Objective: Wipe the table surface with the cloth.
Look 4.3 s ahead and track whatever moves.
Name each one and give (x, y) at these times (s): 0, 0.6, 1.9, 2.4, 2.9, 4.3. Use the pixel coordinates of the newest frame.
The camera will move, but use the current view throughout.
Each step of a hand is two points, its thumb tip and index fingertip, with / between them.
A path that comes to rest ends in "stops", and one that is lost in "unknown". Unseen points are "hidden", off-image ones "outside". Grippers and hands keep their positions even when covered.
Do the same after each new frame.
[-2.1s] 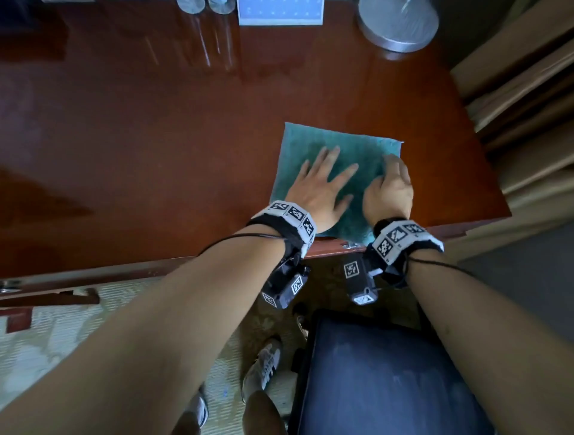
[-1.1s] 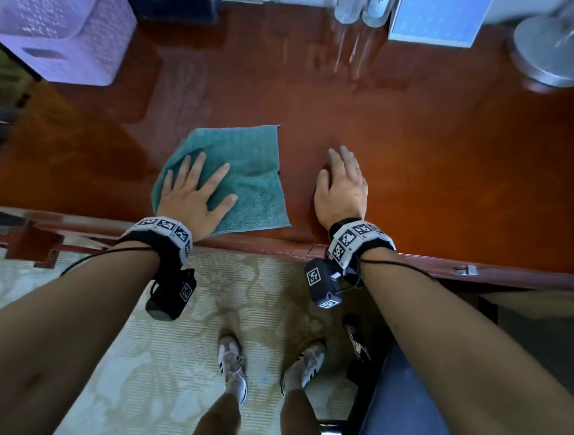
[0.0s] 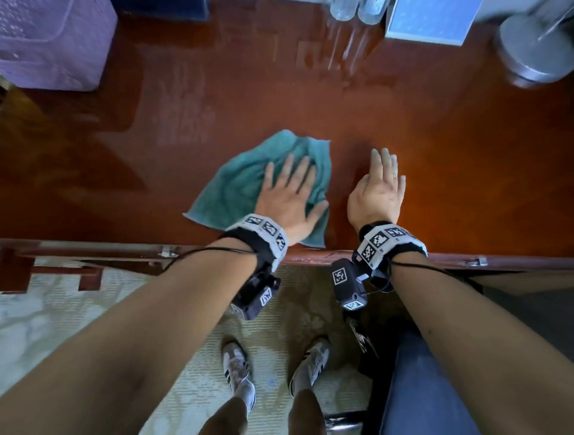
teal cleaning cloth: (266, 187) (147, 178) (228, 110) (241, 105) (185, 80) (256, 34)
left hand: (324, 201)/(311, 170) (196, 174)/(178, 147) (252, 111)/(240, 89) (295, 110)/(283, 88) (239, 73)/(219, 53) (295, 38)/(291, 19)
right hand: (370, 178)/(378, 149) (280, 156)/(289, 128) (318, 116)/(326, 92) (307, 89)/(315, 67) (308, 87)/(315, 64) (334, 47)/(347, 30)

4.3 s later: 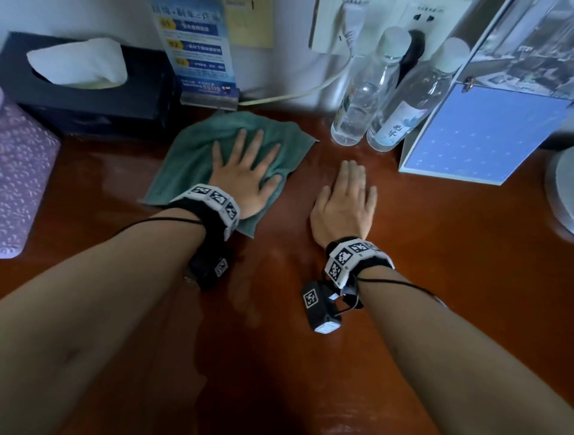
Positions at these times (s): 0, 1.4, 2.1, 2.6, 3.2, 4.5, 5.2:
teal cleaning cloth: (230, 167) (323, 183) (314, 223) (162, 218) (182, 216) (210, 202) (396, 256)
left hand: (279, 174)/(277, 143) (355, 206)/(357, 165) (375, 272)/(373, 223) (204, 217)/(182, 182) (170, 196)/(168, 163) (138, 182)/(127, 157) (259, 212)/(249, 179)
right hand: (329, 187)/(348, 162) (391, 200)/(394, 188) (388, 221)/(388, 192) (308, 216)/(327, 186) (206, 205)/(215, 167) (171, 215)/(176, 183) (357, 240)/(377, 213)

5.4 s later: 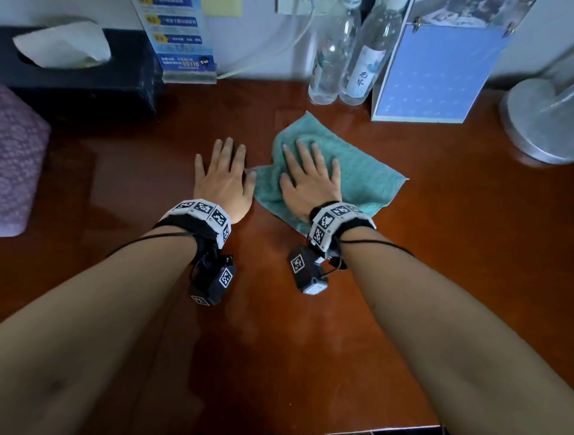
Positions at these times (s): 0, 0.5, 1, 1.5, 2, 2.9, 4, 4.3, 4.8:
teal cleaning cloth: (325, 177) (455, 214) (414, 232) (410, 225) (217, 209) (151, 186) (113, 169) (113, 165) (113, 164)
left hand: (250, 169)/(239, 144) (308, 172)/(296, 145) (400, 191)/(394, 157) (446, 248)/(443, 206) (243, 205)/(220, 170) (202, 177)/(188, 143) (126, 153)/(81, 132) (127, 146)/(66, 124) (127, 140)/(69, 120)
right hand: (282, 173)/(284, 145) (441, 197)/(461, 182) (470, 215)/(487, 196) (491, 239)/(514, 219) (314, 183)/(323, 158) (226, 180)/(232, 149) (189, 156)/(192, 126) (172, 151)/(179, 121) (171, 151)/(177, 119)

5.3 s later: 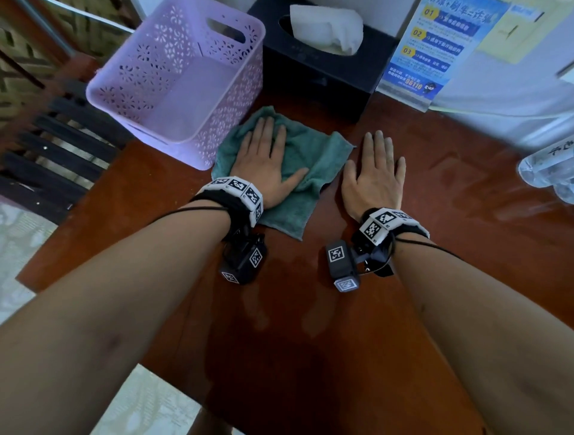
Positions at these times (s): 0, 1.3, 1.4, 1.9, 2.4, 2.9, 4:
teal cleaning cloth: (282, 167) (147, 207) (146, 198) (144, 219) (108, 254) (89, 261) (220, 319)
left hand: (304, 169)/(281, 125) (166, 211)/(146, 161) (162, 197)/(134, 151) (173, 231)/(166, 180) (150, 271)/(142, 221) (109, 273)/(101, 223) (149, 254)/(165, 220)
right hand: (353, 160)/(372, 134) (254, 224)/(284, 204) (255, 224)/(285, 204) (248, 231)/(278, 208) (245, 271)/(271, 242) (265, 297)/(289, 269) (201, 296)/(229, 265)

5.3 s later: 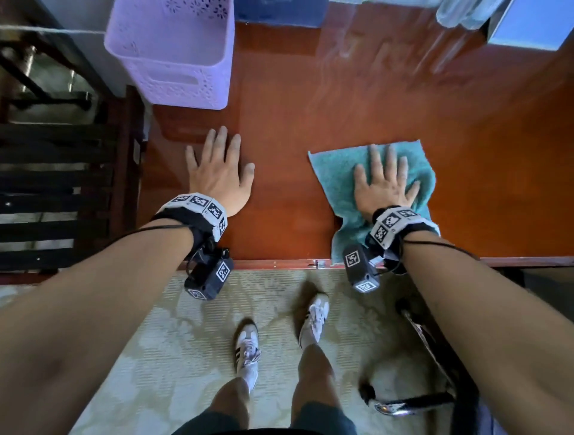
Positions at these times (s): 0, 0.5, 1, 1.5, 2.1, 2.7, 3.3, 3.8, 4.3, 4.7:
teal cleaning cloth: (377, 196) (365, 144) (351, 103) (344, 74) (358, 73) (332, 90) (266, 157) (180, 198) (195, 216) (316, 216)
left hand: (248, 162)/(234, 134) (278, 130)/(268, 107) (285, 101)/(271, 78) (287, 101)/(272, 75) (371, 55)/(361, 34) (373, 83)/(346, 48) (299, 152)/(270, 118) (202, 188)/(174, 155) (240, 211)/(225, 178) (369, 226)/(360, 193)
right hand: (360, 168)/(374, 149) (346, 122)/(352, 101) (330, 86)/(329, 67) (320, 58)/(318, 41) (412, 64)/(418, 44) (400, 70)/(405, 50) (330, 133)/(337, 108) (289, 178)/(298, 150) (310, 198)/(319, 171) (395, 207)/(404, 179)

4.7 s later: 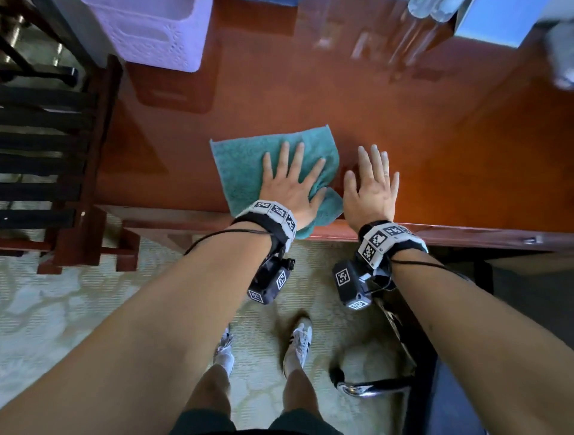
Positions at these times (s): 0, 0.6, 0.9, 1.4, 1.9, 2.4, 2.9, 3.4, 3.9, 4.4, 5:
teal cleaning cloth: (278, 178) (300, 179) (354, 186) (436, 195) (509, 198) (372, 92) (321, 80) (373, 75) (471, 158) (538, 223) (530, 179)
left hand: (326, 188)/(321, 159) (249, 156)/(246, 129) (297, 159)/(295, 132) (375, 165)/(373, 140) (409, 148)/(400, 126) (329, 81)/(318, 59) (283, 44)/(273, 23) (316, 49)/(306, 31) (429, 114)/(427, 94) (495, 139)/(495, 118) (497, 132)/(496, 111)
right hand: (351, 172)/(362, 147) (267, 171)/(269, 142) (330, 173)/(336, 147) (431, 179)/(433, 160) (543, 197)/(557, 163) (396, 63)/(389, 43) (294, 63)/(294, 41) (353, 55)/(358, 38) (461, 133)/(474, 119) (542, 217)/(558, 192) (517, 154)/(528, 136)

